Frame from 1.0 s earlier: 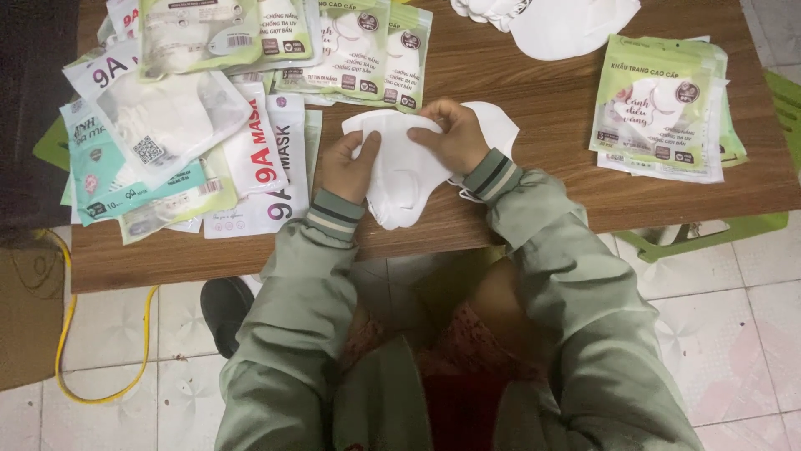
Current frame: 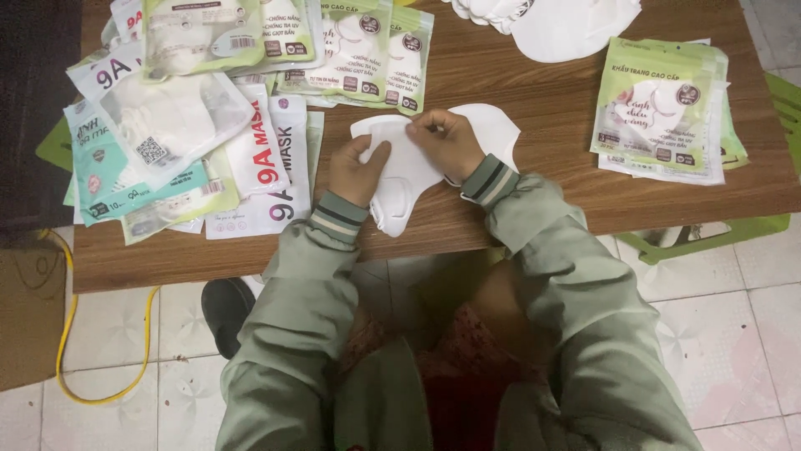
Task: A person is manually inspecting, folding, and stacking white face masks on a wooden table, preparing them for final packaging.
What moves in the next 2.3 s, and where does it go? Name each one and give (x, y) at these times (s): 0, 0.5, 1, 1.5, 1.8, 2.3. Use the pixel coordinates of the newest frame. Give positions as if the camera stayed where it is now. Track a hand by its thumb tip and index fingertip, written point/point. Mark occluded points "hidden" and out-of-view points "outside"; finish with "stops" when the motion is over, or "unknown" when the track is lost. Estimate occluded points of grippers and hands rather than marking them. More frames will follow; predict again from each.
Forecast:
white face mask with ear loops: (488, 138) (468, 149) (469, 149) (468, 152) stops
right hand: (411, 129)/(414, 130) (456, 140)/(473, 97) (455, 138)/(477, 104) (457, 137)/(471, 118) (458, 135)/(469, 108) (459, 135)/(466, 107)

